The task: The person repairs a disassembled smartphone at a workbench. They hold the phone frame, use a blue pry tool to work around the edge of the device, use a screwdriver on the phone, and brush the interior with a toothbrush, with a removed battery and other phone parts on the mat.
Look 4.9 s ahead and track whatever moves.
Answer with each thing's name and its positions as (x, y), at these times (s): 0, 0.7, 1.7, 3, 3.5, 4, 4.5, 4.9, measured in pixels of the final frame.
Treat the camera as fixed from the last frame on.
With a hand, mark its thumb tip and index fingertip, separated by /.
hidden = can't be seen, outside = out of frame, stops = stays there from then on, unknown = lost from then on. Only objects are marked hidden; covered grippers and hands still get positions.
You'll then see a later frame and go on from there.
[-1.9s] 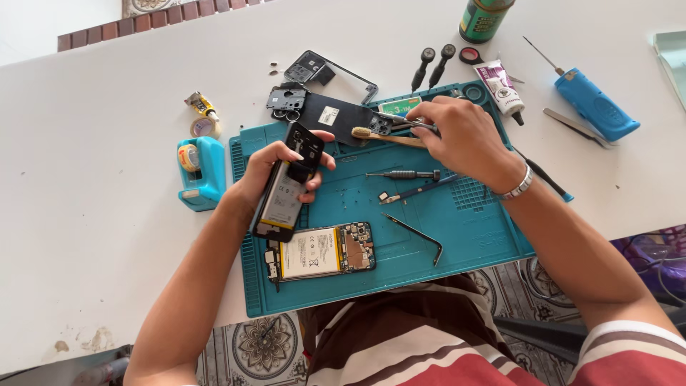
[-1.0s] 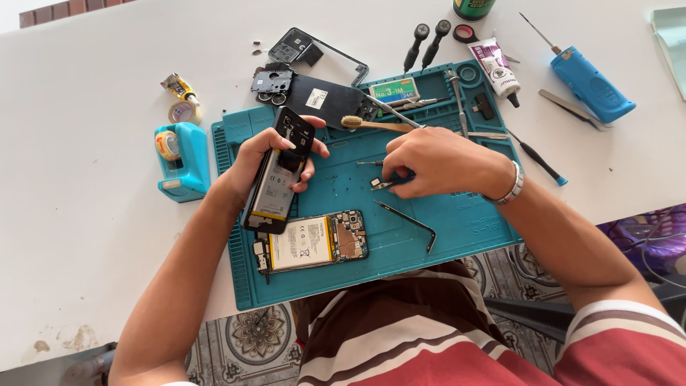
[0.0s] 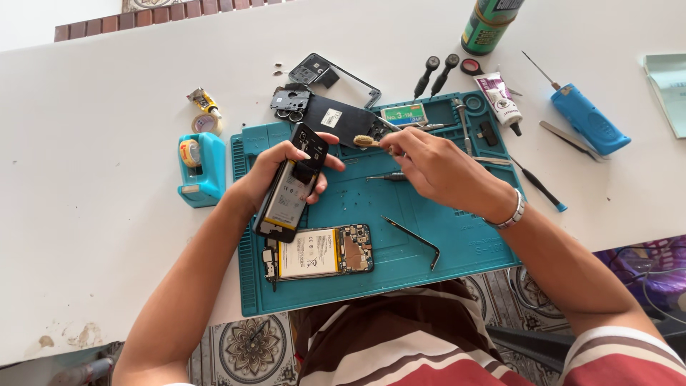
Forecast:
dark blue craft knife: (407, 153) (407, 170) (398, 182) (384, 183) (389, 180) (385, 181) stops
left hand: (300, 156)/(336, 140) (299, 139)/(339, 134) (305, 165)/(338, 136) (298, 170)/(338, 140) (296, 177)/(344, 150) (297, 179)/(344, 147) (300, 179)/(345, 146) (306, 184)/(341, 146)
right hand: (398, 160)/(387, 143) (388, 179)/(394, 174) (373, 195)/(373, 190) (377, 192)/(369, 181) (376, 192)/(371, 180) (369, 192)/(361, 183) (362, 189)/(352, 181) (363, 192)/(350, 181)

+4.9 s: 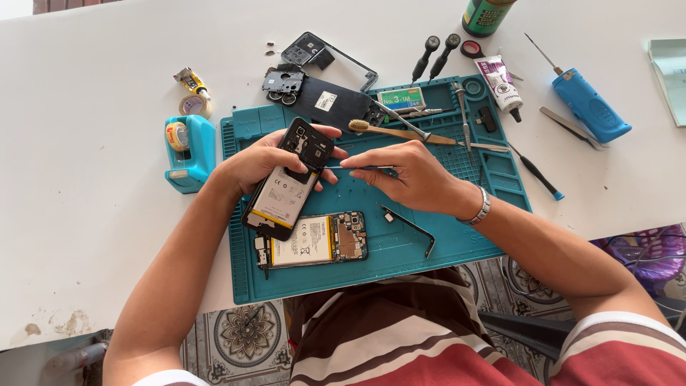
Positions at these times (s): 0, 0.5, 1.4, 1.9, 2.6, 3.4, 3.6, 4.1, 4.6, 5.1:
dark blue craft knife: (377, 167) (361, 183) (388, 134) (361, 156) (370, 169) (362, 171) (374, 168) (367, 183) (358, 188) (364, 151)
left hand: (299, 170)/(336, 132) (298, 172)/(335, 132) (302, 172)/(338, 133) (302, 172)/(342, 136) (299, 167)/(340, 135) (291, 174)/(342, 145) (292, 169)/(340, 139) (307, 168)/(337, 135) stops
right hand: (358, 179)/(345, 168) (358, 192)/(343, 179) (375, 139)/(369, 146) (372, 165)/(364, 155) (371, 176)/(376, 168) (368, 177)/(368, 169) (368, 175)/(370, 169) (360, 195)/(348, 180) (351, 191)/(348, 178) (358, 154)/(351, 155)

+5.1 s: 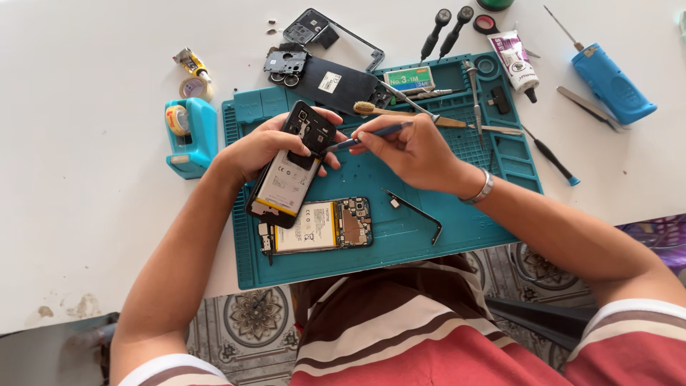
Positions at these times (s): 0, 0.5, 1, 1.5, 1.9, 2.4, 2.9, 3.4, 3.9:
black smartphone with exposed battery: (292, 164) (268, 136) (315, 159) (309, 155) (312, 158) (316, 161) (316, 171) (258, 133) (256, 129)
dark blue craft knife: (370, 135) (397, 105) (414, 87) (410, 91) (384, 117) (376, 132) (389, 141) (401, 149) (396, 130)
left hand: (302, 152)/(338, 121) (267, 148)/(298, 73) (326, 183)/(337, 119) (314, 184)/(336, 110) (328, 182)/(319, 113) (334, 175)/(325, 118) (328, 185)/(330, 117) (253, 150)/(292, 99) (243, 134)/(288, 84)
right hand: (364, 138)/(356, 139) (391, 105)/(380, 104) (412, 86)/(400, 83) (405, 91)/(395, 89) (376, 130)/(366, 117) (374, 145)/(355, 133) (357, 195)/(343, 133) (367, 169)/(363, 118) (377, 146)/(373, 115)

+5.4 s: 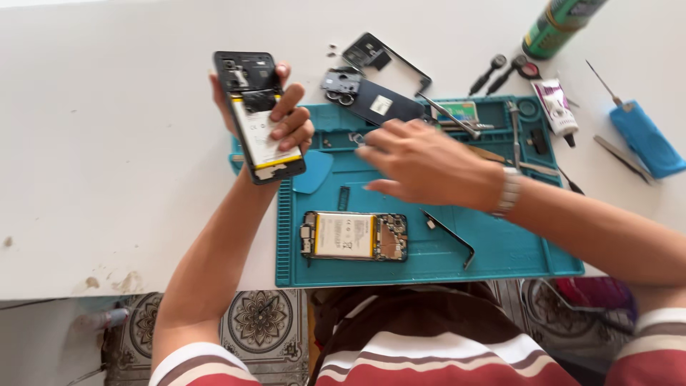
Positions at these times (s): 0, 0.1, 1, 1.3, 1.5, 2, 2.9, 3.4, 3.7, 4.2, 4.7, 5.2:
black smartphone with exposed battery: (258, 117) (262, 116) (304, 104) (321, 123) (323, 132) (329, 129) (356, 147) (355, 128) (359, 142) (343, 136) (342, 153) (351, 160)
flat blue plastic pry card: (313, 172) (313, 172) (405, 118) (398, 137) (394, 144) (466, 96) (401, 146) (408, 140) (405, 148) (368, 192) (379, 180) (391, 170)
left hand: (199, 61)/(279, 59) (203, 59)/(281, 60) (273, 70)/(299, 64) (333, 123)/(323, 90) (338, 122)/(317, 91) (318, 97)/(341, 104) (353, 124)/(359, 139) (354, 118)/(346, 119) (356, 121)/(354, 128) (331, 101)/(342, 123) (326, 110)/(344, 137) (336, 126)/(356, 152)
right hand: (365, 193)/(358, 148) (326, 194)/(311, 154) (376, 118)/(381, 116) (372, 125)/(372, 126) (373, 128)/(373, 133) (450, 71)/(445, 80) (382, 146)/(377, 149) (384, 148)/(381, 151) (378, 154)/(381, 159) (346, 206)/(360, 204) (360, 188)/(367, 194) (368, 177)/(370, 180)

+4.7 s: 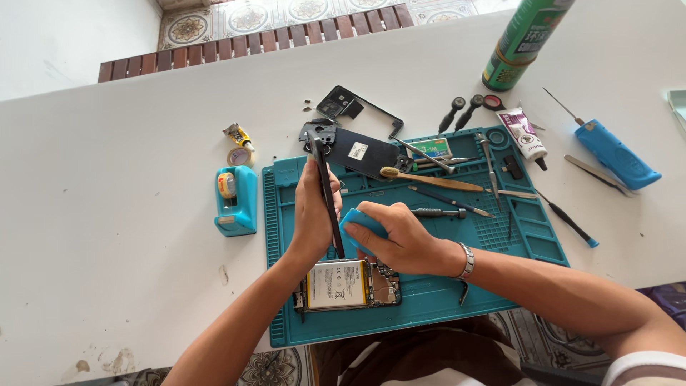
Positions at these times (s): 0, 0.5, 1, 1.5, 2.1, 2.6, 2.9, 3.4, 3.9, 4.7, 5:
black smartphone with exposed battery: (328, 198) (337, 204) (348, 212) (341, 216) (334, 209) (340, 208) (345, 200) (338, 199) (328, 191) stops
flat blue plastic pry card: (361, 227) (369, 218) (376, 208) (373, 207) (369, 206) (371, 198) (373, 186) (363, 193) (348, 226) (354, 233) (354, 229)
left hand: (307, 161)/(329, 182) (319, 174)/(342, 195) (333, 183)/(350, 199) (328, 184)/(350, 200) (325, 183)/(335, 197) (332, 186)/(342, 196) (342, 175)/(349, 185) (335, 170)/(340, 188) (317, 164)/(336, 178) (318, 164)/(333, 192) (319, 161)/(336, 183)
right hand: (349, 232)/(357, 237) (355, 221)/(358, 222) (364, 206)/(368, 213) (362, 203)/(361, 212) (354, 206)/(361, 213) (355, 199)/(360, 200) (363, 178)/(363, 185) (359, 192)/(355, 190) (339, 230)/(345, 227) (344, 240)/(352, 231) (345, 232)/(349, 223)

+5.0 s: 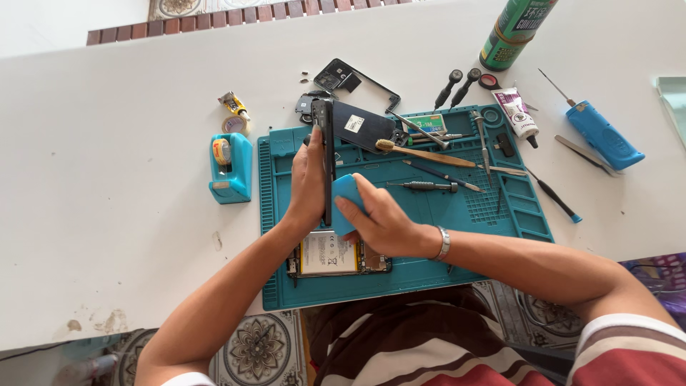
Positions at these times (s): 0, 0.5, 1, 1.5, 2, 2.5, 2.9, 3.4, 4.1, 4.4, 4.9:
black smartphone with exposed battery: (326, 163) (312, 150) (306, 139) (313, 146) (312, 148) (312, 149) (313, 146) (285, 136) (298, 140) (295, 140) (304, 145)
flat blue plastic pry card: (347, 203) (351, 196) (354, 176) (345, 185) (350, 186) (344, 189) (345, 187) (354, 185) (358, 183) stops
left hand: (315, 135)/(330, 158) (296, 122)/(316, 147) (287, 120)/(313, 135) (293, 129)/(318, 142) (293, 133)/(316, 145) (292, 139)/(318, 154) (293, 134)/(321, 145) (243, 114)/(289, 114) (293, 112)/(296, 114) (288, 112)/(286, 109) (314, 120)/(305, 113)
right hand: (339, 205)/(343, 197) (343, 195)/(348, 199) (345, 178)/(350, 176) (339, 188)/(349, 190) (338, 191)/(349, 188) (335, 196)/(348, 191) (337, 191)/(347, 189) (344, 183)/(350, 181) (349, 186)/(358, 188) stops

